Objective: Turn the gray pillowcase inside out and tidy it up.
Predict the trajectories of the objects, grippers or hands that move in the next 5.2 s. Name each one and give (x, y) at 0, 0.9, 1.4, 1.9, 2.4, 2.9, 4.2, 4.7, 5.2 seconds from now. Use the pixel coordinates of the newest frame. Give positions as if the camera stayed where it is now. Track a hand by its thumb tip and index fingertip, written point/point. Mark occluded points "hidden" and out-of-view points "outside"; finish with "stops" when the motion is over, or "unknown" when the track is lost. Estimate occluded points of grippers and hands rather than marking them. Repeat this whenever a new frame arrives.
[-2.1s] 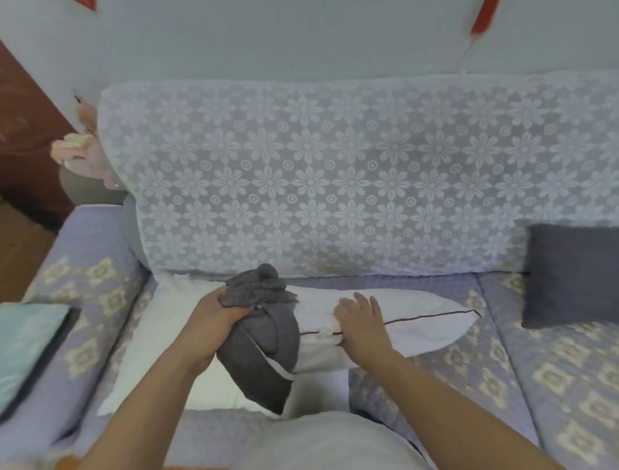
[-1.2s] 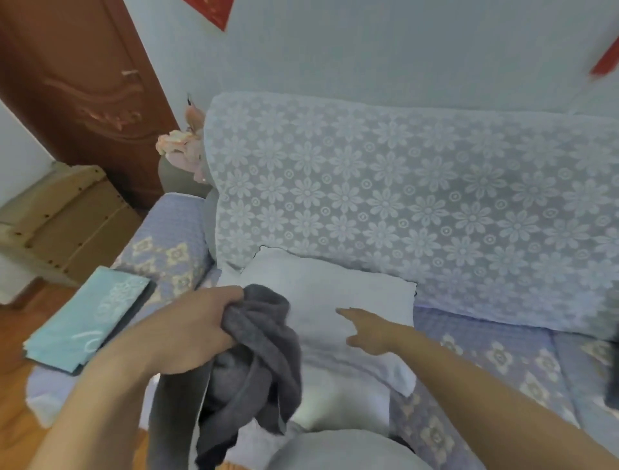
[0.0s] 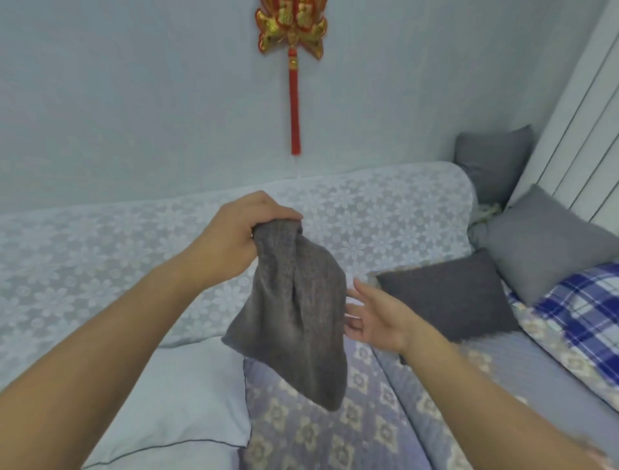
gray pillowcase: (295, 310) (337, 316) (374, 375) (393, 395) outside (351, 432) (359, 428) (359, 438) (362, 442)
left hand: (275, 233)/(298, 216) (237, 245)/(245, 230) (343, 298)/(354, 301) (251, 354)/(260, 368) (324, 359)/(318, 357) (325, 320)/(290, 349) (361, 372)/(356, 361) (365, 374)/(363, 363) (362, 372)/(359, 371)
right hand: (349, 280)/(335, 291) (457, 224)/(462, 230) (399, 220)/(395, 224) (450, 279)/(457, 278) (321, 364)/(319, 373) (314, 365)/(316, 371) (357, 352)/(348, 348) (349, 359)/(335, 382) (364, 360)/(369, 375)

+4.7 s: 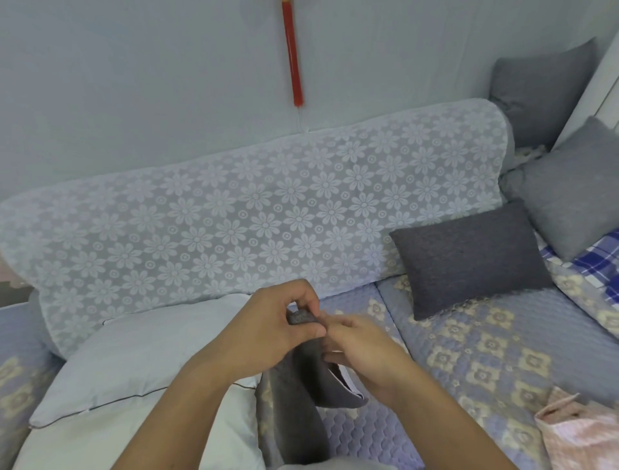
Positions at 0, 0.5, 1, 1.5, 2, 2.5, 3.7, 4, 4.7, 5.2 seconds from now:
gray pillowcase: (302, 388) (310, 385) (349, 342) (381, 406) (372, 397) (536, 425) (546, 413) stops
gray pillowcase: (470, 259) (470, 259) (470, 259) (470, 259) (470, 259) (470, 259) (470, 237) (467, 232) (318, 270) (236, 315)
left hand: (325, 328)/(319, 318) (321, 326)/(314, 325) (324, 297)/(320, 280) (422, 354)/(397, 356) (360, 359)/(358, 353) (467, 269)/(465, 279) (371, 286)/(375, 288) (373, 307)/(370, 310) (232, 252)/(236, 253) (221, 231)/(201, 244)
right hand: (316, 314)/(305, 335) (338, 315)/(341, 329) (399, 301)/(407, 315) (447, 336)/(451, 348) (517, 342)/(513, 359) outside (412, 245)/(413, 227) (423, 273)/(419, 265) (349, 217)/(350, 203) (224, 305)/(270, 265)

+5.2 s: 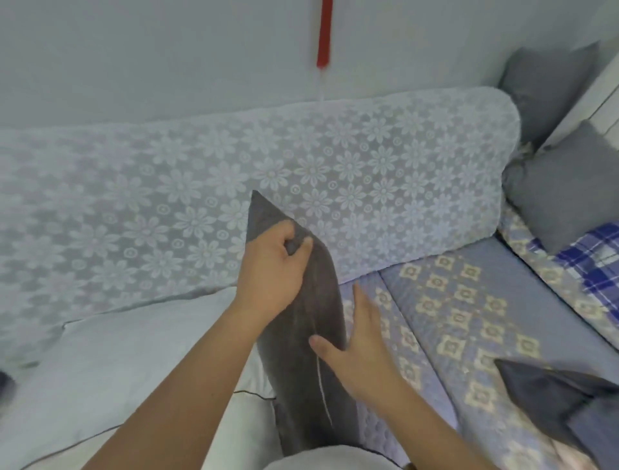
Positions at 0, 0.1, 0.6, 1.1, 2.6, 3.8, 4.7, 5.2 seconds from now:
gray pillowcase: (302, 334) (297, 320) (272, 289) (296, 290) (352, 365) (352, 376) (356, 390) (405, 380)
white pillow core with dark piping: hidden hidden hidden hidden hidden hidden (361, 359) (403, 355)
left hand: (308, 234)/(289, 254) (289, 216)/(270, 240) (193, 183)/(183, 186) (110, 243)/(104, 248) (323, 289)/(321, 280) (302, 343)/(292, 351) (253, 374)/(258, 375) (287, 385)/(291, 389)
right hand: (310, 331)/(359, 277) (292, 359)/(343, 298) (382, 344)/(389, 310) (473, 253)/(467, 260) (336, 278)/(325, 276) (373, 303)/(362, 316) (464, 342)/(468, 335) (331, 378)/(310, 367)

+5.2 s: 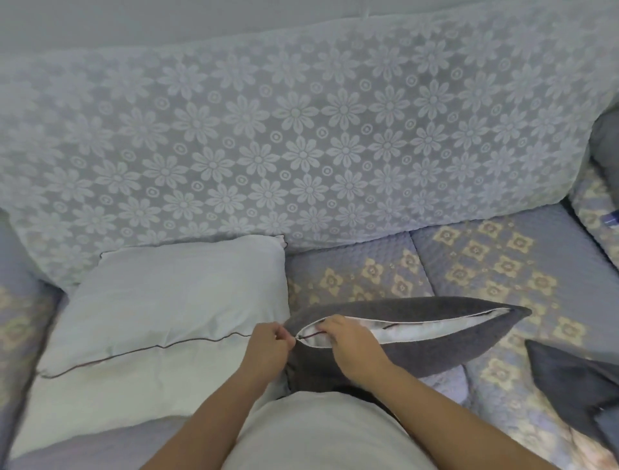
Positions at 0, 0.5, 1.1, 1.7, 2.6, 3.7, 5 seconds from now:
gray pillowcase: (416, 351) (416, 355) (409, 360) (336, 366) (270, 366) (264, 365) (291, 371)
white pillow core with dark piping: (416, 329) (413, 331) (425, 330) (342, 328) (315, 319) (365, 359) (388, 353)
left hand: (288, 341)/(292, 345) (296, 342)/(299, 348) (319, 320)/(311, 301) (267, 296)/(270, 297) (217, 247)/(209, 248) (246, 301)/(237, 308) (275, 317)/(271, 317)
right hand: (335, 339)/(316, 326) (312, 335)/(308, 335) (325, 302)/(325, 314) (384, 278)/(394, 306) (445, 281)/(438, 292) (296, 343)/(293, 343) (299, 349)/(317, 304)

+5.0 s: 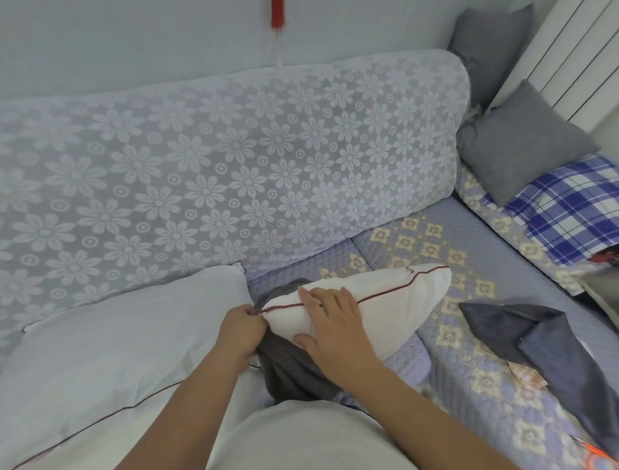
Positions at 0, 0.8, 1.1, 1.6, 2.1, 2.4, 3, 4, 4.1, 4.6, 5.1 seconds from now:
gray pillowcase: (290, 366) (304, 375) (328, 365) (273, 325) (213, 378) (157, 413) outside (436, 195) (449, 202) (473, 211) (488, 226)
white pillow core with dark piping: (372, 310) (375, 292) (411, 255) (378, 334) (366, 303) (338, 210) (96, 297) stops
left hand: (264, 321)/(260, 322) (291, 298)/(287, 313) (284, 323)/(283, 322) (264, 287)/(266, 288) (162, 385)/(163, 379) (40, 437)/(51, 430) (78, 454)/(50, 455) (363, 134)/(398, 82) (384, 139)/(421, 87) (376, 170)/(380, 150) (349, 169)/(358, 168)
right hand: (295, 338)/(302, 296) (382, 232)/(377, 241) (461, 150)/(446, 163) (374, 359)/(376, 316) (365, 269)/(360, 269) (350, 176)/(335, 157) (132, 331)/(122, 321) (518, 119)/(494, 115) (518, 137)/(498, 125) (553, 163)/(559, 129) (585, 119)/(572, 122)

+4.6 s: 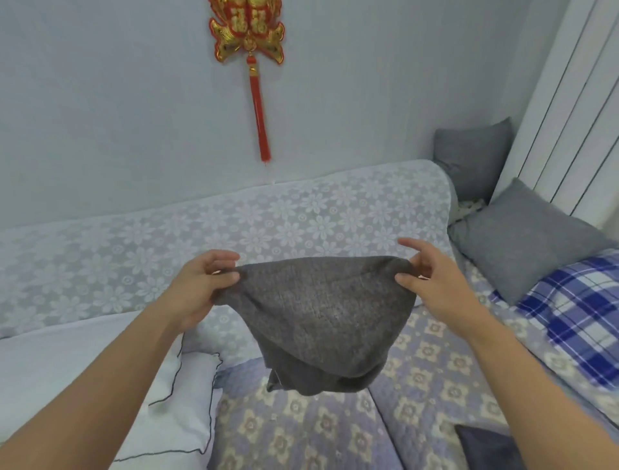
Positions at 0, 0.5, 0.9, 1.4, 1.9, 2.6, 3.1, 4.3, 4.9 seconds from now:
gray pillowcase: (319, 315) (341, 330) (294, 280) (316, 377) (295, 400) (331, 378) (348, 396) (332, 404) (318, 392)
left hand: (237, 277)/(240, 261) (224, 275)/(231, 274) (213, 249)/(220, 242) (247, 281)/(243, 286) (282, 361)/(272, 371) (305, 322)/(301, 322) (322, 333)/(314, 333) (293, 353)/(292, 358) (309, 338)/(305, 354)
right hand: (395, 273)/(392, 244) (415, 236)/(405, 238) (428, 233)/(418, 238) (381, 281)/(384, 269) (363, 248)/(354, 260) (327, 311)/(320, 305) (331, 314)/(324, 309) (348, 314)/(334, 307) (319, 354)/(314, 348)

